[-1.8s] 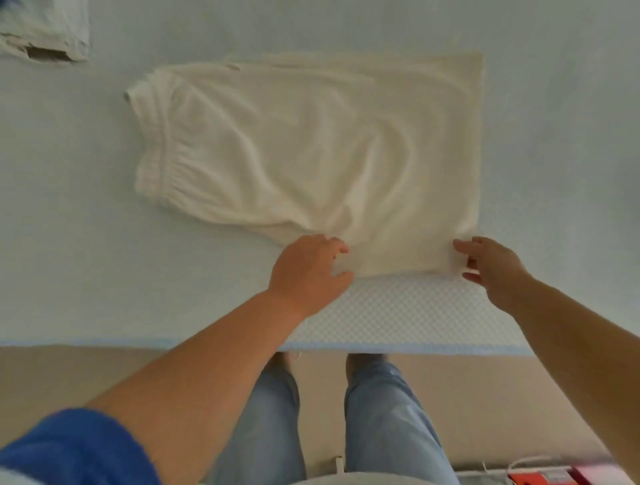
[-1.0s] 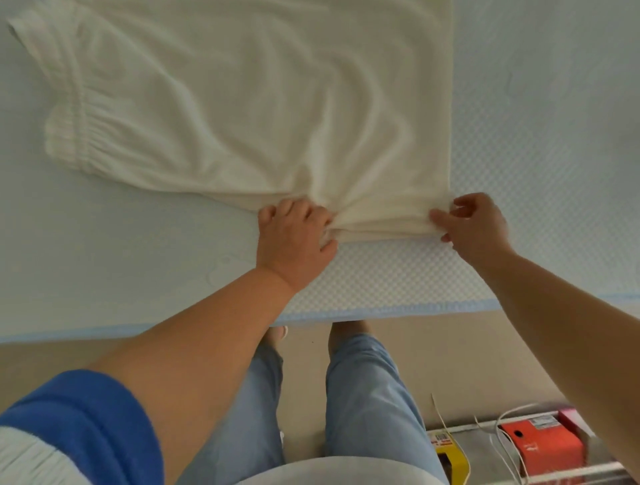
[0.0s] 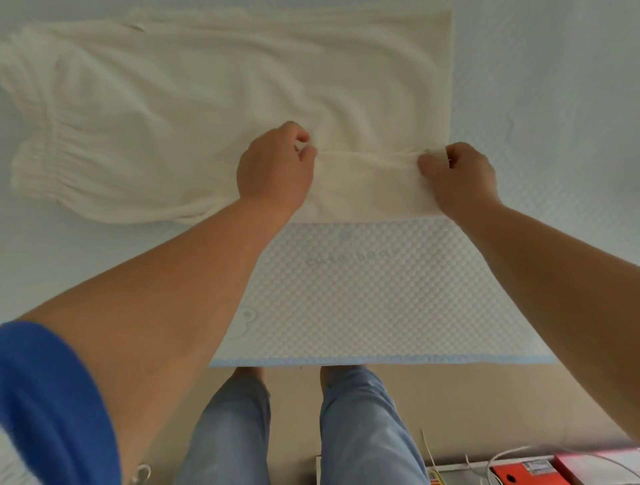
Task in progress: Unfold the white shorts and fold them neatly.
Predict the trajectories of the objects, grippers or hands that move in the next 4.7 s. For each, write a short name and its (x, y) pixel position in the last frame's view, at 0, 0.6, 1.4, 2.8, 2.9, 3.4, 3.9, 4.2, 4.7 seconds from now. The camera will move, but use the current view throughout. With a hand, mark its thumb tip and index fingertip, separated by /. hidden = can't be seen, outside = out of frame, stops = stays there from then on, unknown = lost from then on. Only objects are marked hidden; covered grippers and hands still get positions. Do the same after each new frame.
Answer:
cream white shorts: (240, 115) (247, 112) (153, 94) (148, 119) (145, 120) (164, 120) (209, 96) outside outside
left hand: (307, 138)/(301, 131) (347, 204)/(358, 160) (199, 65)/(241, 101) (130, 172)/(124, 162) (83, 202)/(52, 206) (85, 134)/(42, 105) (241, 120)/(223, 104) (2, 44)/(100, 89) outside
right hand: (427, 149)/(430, 154) (417, 150)/(450, 145) (229, 138)/(255, 82) (223, 232)/(220, 186) (218, 231)/(218, 186) (284, 146)/(307, 143) (246, 144)/(273, 129) (16, 137)/outside outside

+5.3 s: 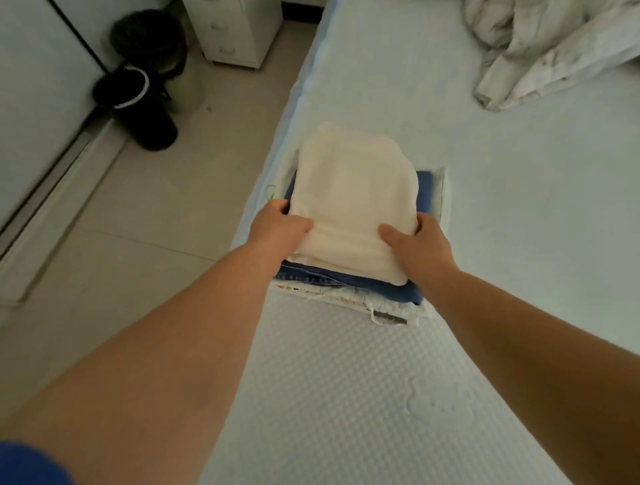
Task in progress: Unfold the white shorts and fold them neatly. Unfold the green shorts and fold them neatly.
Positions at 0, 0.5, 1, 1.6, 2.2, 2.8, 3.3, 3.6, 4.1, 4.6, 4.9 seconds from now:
cream white shorts: (354, 205) (342, 186) stops
left hand: (311, 217)/(297, 201) (447, 328)/(438, 303) outside outside/(635, 307) unknown
right hand: (381, 218)/(403, 211) (512, 339)/(512, 326) outside outside unknown

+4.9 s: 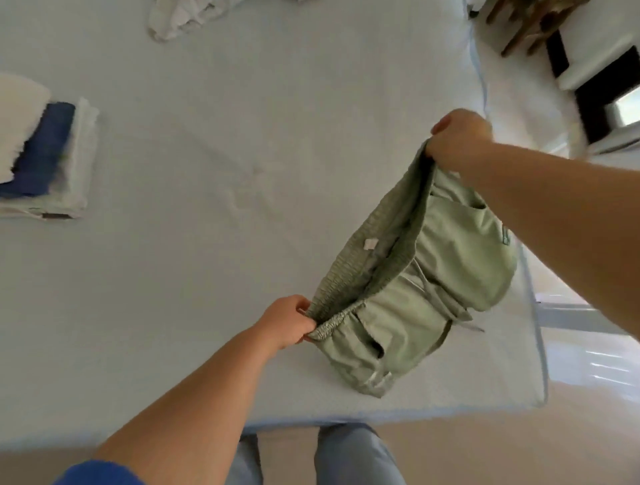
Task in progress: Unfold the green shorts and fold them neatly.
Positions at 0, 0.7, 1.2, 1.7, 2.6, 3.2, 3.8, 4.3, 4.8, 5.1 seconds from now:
green shorts: (415, 275) (211, 268) (218, 256) (246, 278) (235, 259) (231, 254) (229, 256) (233, 254) (209, 232) (223, 216)
left hand: (307, 327)/(315, 319) (175, 320)/(165, 326) (182, 319)/(168, 338) (178, 328)/(177, 338) (196, 347)/(199, 323) (186, 284)/(190, 260) (160, 246)/(153, 258) (196, 347)/(190, 331) (165, 281)/(162, 282) (156, 202)/(157, 201)
right hand: (431, 144)/(427, 135) (155, 206)/(165, 190) (254, 334)/(257, 321) (293, 381)/(290, 357) (294, 303)/(292, 303) (290, 328)/(286, 330) (257, 341)/(269, 334) (275, 339)/(272, 330) (275, 251)/(272, 245) (243, 166)/(247, 165)

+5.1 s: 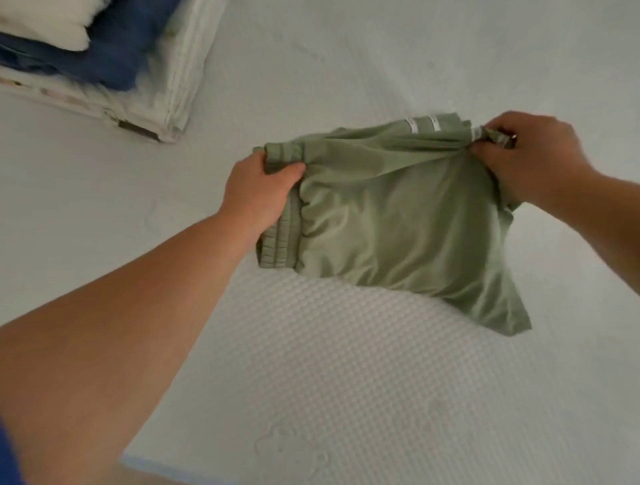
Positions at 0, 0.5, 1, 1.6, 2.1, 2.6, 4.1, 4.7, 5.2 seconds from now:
green shorts: (395, 215) (381, 212) (388, 205) (387, 206) (387, 206) (374, 203) (384, 220) (379, 217) (388, 222)
left hand: (304, 163)/(301, 159) (280, 148)/(268, 158) (333, 219)/(317, 156) (340, 258)/(341, 176) (369, 223)/(368, 170) (419, 313)/(427, 269) (452, 247)/(434, 274) (443, 240)/(438, 260) (451, 257)/(461, 276)
right hand: (473, 142)/(473, 141) (397, 175)/(400, 145) (414, 109)/(416, 92) (434, 270)/(450, 227) (449, 323)/(460, 289) (477, 307)/(473, 303) (467, 289)/(482, 271) (501, 253)/(495, 257) (496, 285)/(503, 258)

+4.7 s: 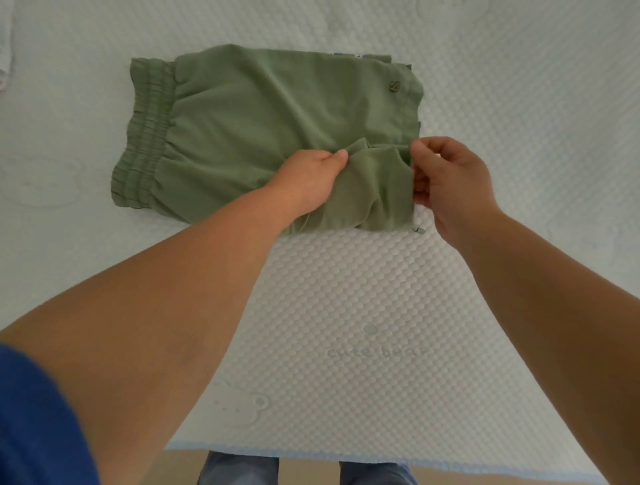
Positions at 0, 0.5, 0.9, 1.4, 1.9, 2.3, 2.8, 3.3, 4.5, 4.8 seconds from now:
green shorts: (275, 135) (273, 133) (278, 137) (275, 140) (288, 145) (287, 143) (201, 104) (195, 132) (184, 145) (188, 148)
left hand: (345, 145)/(350, 171) (346, 159)/(361, 179) (334, 162)/(332, 180) (343, 216)/(344, 193) (340, 219)/(342, 186) (352, 206)/(356, 164) (133, 60)/(200, 107) (127, 160)/(113, 135) (170, 204)/(150, 101) (136, 178)/(112, 160)
right hand: (406, 142)/(402, 150) (395, 178)/(401, 145) (396, 164)/(411, 141) (379, 242)/(406, 223) (419, 225)/(426, 215) (368, 178)/(380, 165) (105, 172)/(128, 134) (223, 240)/(232, 179) (242, 261)/(246, 248) (216, 189)/(253, 181)

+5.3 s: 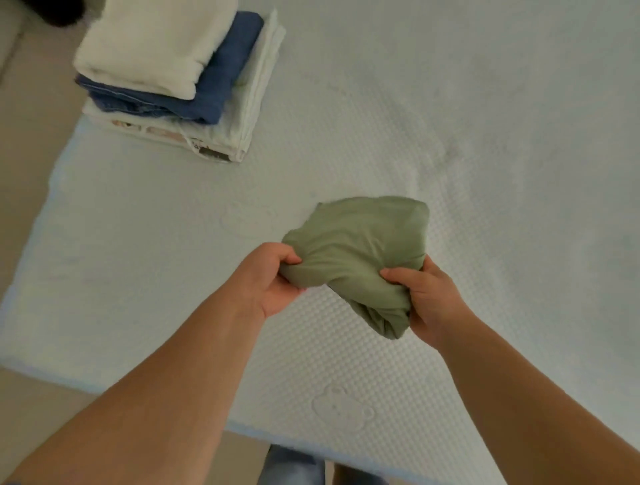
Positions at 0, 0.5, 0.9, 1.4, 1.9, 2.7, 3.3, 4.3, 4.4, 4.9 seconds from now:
cream white shorts: (155, 42) (155, 42) (155, 42) (155, 42) (155, 42) (135, 118) outside hidden hidden hidden
green shorts: (362, 252) (144, 138) outside outside (145, 20) (157, 52) (2, 286) hidden hidden hidden
stack of folded blue and white clothes: (200, 100) (200, 100) (200, 100) (200, 100) (200, 100) (168, 150) (289, 413) hidden hidden hidden
left hand: (301, 268)/(320, 244) (56, 175)/(77, 124) outside outside (100, 7)/outside (108, 54)/(132, 87) outside unknown
right hand: (376, 271)/(380, 246) (194, 161)/(203, 98) outside outside (163, 20)/(233, 35) (171, 78)/(216, 111) outside/(202, 386) unknown

